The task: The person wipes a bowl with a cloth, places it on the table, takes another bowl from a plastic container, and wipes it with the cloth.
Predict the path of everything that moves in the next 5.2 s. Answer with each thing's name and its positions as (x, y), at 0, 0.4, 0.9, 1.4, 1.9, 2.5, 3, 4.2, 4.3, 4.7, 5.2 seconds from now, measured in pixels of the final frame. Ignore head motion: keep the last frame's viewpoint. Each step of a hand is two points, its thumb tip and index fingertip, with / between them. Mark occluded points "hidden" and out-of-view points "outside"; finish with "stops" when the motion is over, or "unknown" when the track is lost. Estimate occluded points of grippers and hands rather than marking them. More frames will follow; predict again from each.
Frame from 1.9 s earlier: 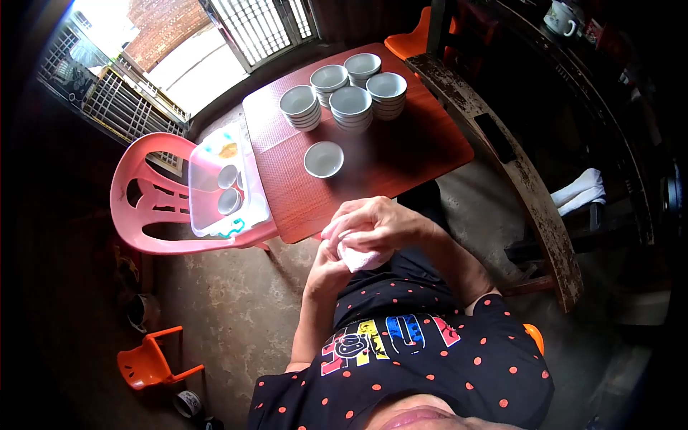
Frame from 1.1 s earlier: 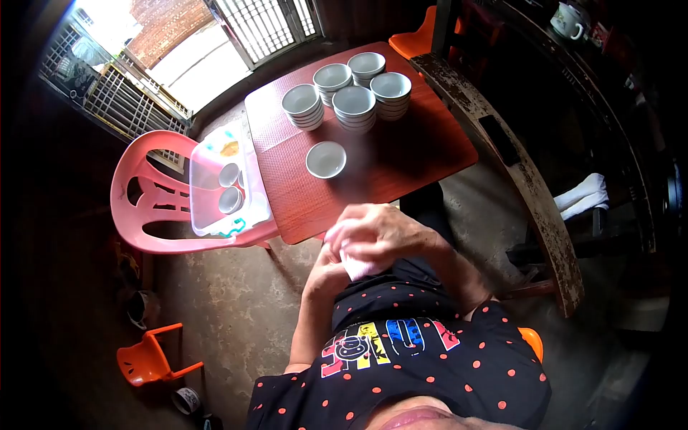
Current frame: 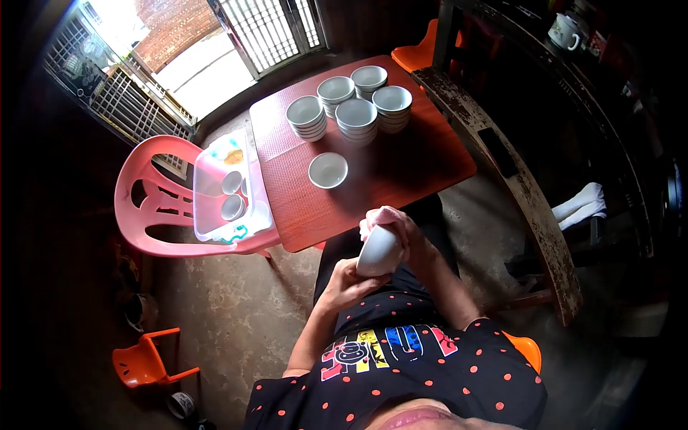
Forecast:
white ceramic bowl: (378, 252) (363, 261) (367, 251) (354, 240) (359, 238) (346, 251) (367, 236) (351, 258) (361, 249) (357, 254) (355, 250)
pink cloth: (383, 218) (361, 244) (362, 225) (370, 214) (376, 209) (344, 237) (384, 210) (344, 261) (359, 222) (350, 228) (355, 223)
left hand: (383, 281)/(386, 269) (346, 267)/(359, 236) (372, 278)/(374, 259) (341, 253)/(352, 234) (352, 261)/(358, 238) (333, 268)/(342, 230) (374, 271)/(368, 245) (362, 268)/(360, 251) (368, 269)/(368, 254) (342, 262)/(352, 246) (334, 265)/(345, 236)
right hand: (377, 239)/(363, 231) (369, 248)/(356, 243) (373, 227)/(352, 226) (364, 232)/(362, 211) (369, 227)/(353, 208) (350, 254)/(346, 239) (380, 223)/(371, 200) (347, 258)/(342, 246) (362, 229)/(345, 225) (352, 227)/(337, 229) (356, 234)/(343, 225)

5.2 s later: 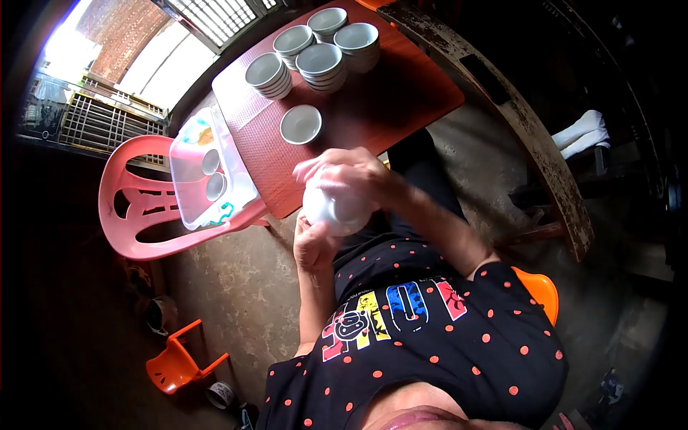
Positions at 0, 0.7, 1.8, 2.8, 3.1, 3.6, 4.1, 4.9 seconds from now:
white ceramic bowl: (337, 205) (344, 194) (314, 192) (317, 187) (328, 197) (306, 208) (313, 206) (312, 209)
pink cloth: (328, 176) (335, 161) (340, 188) (326, 149) (350, 189) (324, 223) (327, 218) (331, 230)
left hand: (318, 227)/(325, 191) (344, 215)/(346, 192) (302, 200)/(316, 179) (319, 212)/(317, 179) (308, 194)/(310, 170) (281, 192)/(305, 176) (289, 197)/(306, 184) (289, 194)/(307, 181)
right hand: (331, 189)/(315, 181) (337, 159)/(320, 160) (340, 206)/(328, 185) (338, 159)/(325, 153) (336, 164)/(325, 173) (323, 254)/(309, 217) (329, 232)/(321, 239) (330, 247)/(322, 230)

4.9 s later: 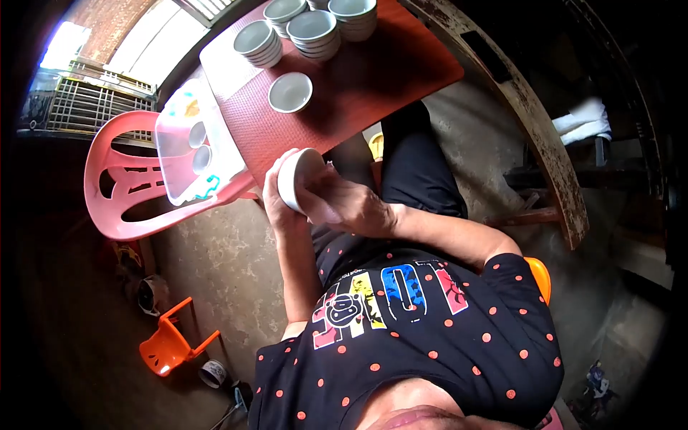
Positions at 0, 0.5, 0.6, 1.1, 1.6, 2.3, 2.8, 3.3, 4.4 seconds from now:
white ceramic bowl: (300, 180) (303, 170) (301, 158) (284, 177) (286, 187) (293, 187) (282, 181) (284, 183) (299, 180)
pink cloth: (319, 202) (328, 182) (329, 164) (318, 187) (316, 205) (310, 193) (310, 188) (308, 199) (309, 213)
left hand: (275, 164)/(295, 150) (277, 161)/(296, 140) (290, 163)/(294, 135) (281, 179)/(277, 143) (269, 181)/(279, 153) (269, 165)/(290, 151) (267, 175)/(272, 157) (254, 167)/(282, 151) (270, 158)/(306, 153)
right hand: (318, 220)/(311, 202) (323, 203)/(312, 190) (319, 200)/(313, 185) (311, 211)/(306, 197) (310, 223)/(302, 209) (312, 212)/(299, 206) (297, 208)/(296, 204) (313, 215)/(295, 201) (316, 246)/(295, 198)

